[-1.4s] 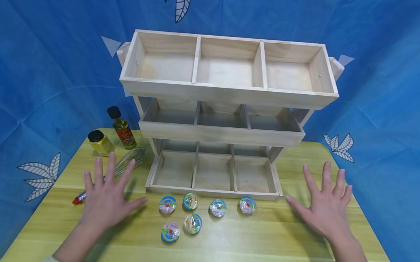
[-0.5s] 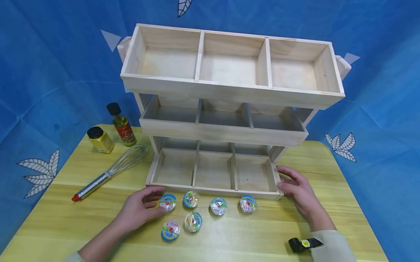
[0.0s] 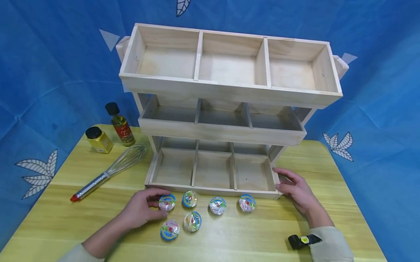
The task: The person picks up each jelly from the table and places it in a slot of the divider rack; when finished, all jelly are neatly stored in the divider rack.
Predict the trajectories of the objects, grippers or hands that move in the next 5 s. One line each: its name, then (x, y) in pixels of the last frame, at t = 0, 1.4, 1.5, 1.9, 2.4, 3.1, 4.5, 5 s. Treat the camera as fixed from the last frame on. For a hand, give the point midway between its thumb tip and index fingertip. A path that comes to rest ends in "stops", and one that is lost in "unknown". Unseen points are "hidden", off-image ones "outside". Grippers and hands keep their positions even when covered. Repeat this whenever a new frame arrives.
pink jelly cup: (167, 203) (169, 193) (172, 187) (180, 166) (185, 159) stops
left hand: (171, 203) (176, 193) (177, 188) (185, 167) (189, 161) (190, 161) (177, 161) (170, 172)

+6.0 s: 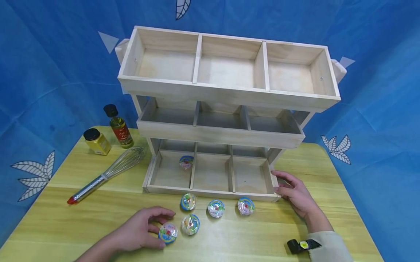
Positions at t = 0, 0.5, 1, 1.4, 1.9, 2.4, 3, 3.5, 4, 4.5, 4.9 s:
pink jelly cup: (168, 233) (168, 232) (168, 230) (167, 222) (171, 204) (176, 177) (181, 176) (182, 178) (183, 180) stops
left hand: (172, 227) (173, 231) (174, 228) (172, 221) (177, 204) (180, 179) (186, 176) (186, 177) (184, 178) (185, 178) (182, 175)

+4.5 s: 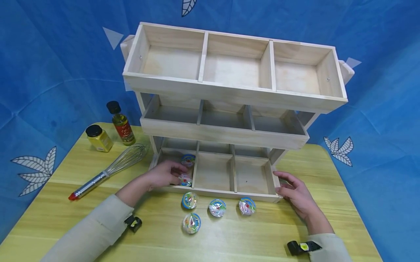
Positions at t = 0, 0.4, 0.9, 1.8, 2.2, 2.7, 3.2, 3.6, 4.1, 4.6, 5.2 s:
yellow jelly cup: (192, 223) (192, 223) (192, 223) (192, 223) (193, 224) (193, 226) (191, 226) (192, 228) (202, 208) (210, 178) (223, 162)
left hand: (186, 177) (183, 173) (178, 177) (192, 223) (195, 226) (197, 226) (195, 227) (195, 229) (205, 209) (214, 180) (226, 163)

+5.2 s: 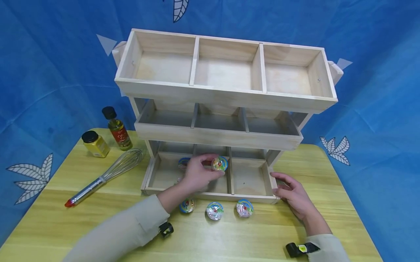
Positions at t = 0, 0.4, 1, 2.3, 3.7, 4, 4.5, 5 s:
left hand: (223, 165) (225, 162) (224, 165) (224, 167) (190, 198) (186, 207) (190, 206) (190, 205)

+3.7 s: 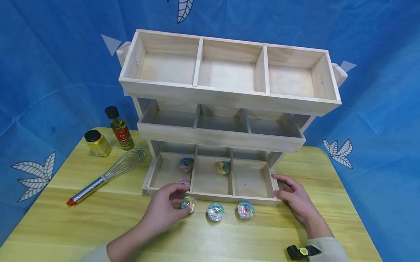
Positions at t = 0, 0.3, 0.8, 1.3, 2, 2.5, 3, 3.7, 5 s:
yellow jelly cup: (188, 205) (188, 205) (188, 205) (188, 205) (192, 209) (202, 198) (214, 183) (222, 181) (223, 188)
left hand: (192, 199) (187, 207) (191, 206) (191, 206) (195, 210) (203, 199) (215, 185) (223, 181) (222, 186)

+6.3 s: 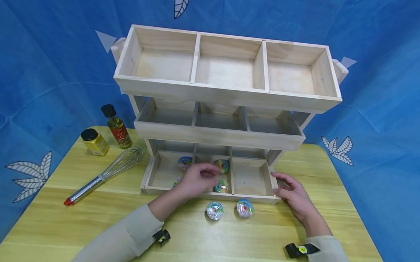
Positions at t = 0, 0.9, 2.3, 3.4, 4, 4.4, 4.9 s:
white jelly cup: (214, 210) (215, 211) (220, 210) (243, 178) (258, 171) (261, 166) (258, 166)
left hand: (220, 177) (213, 208) (223, 211) (246, 180) (261, 170) (264, 167) (261, 166)

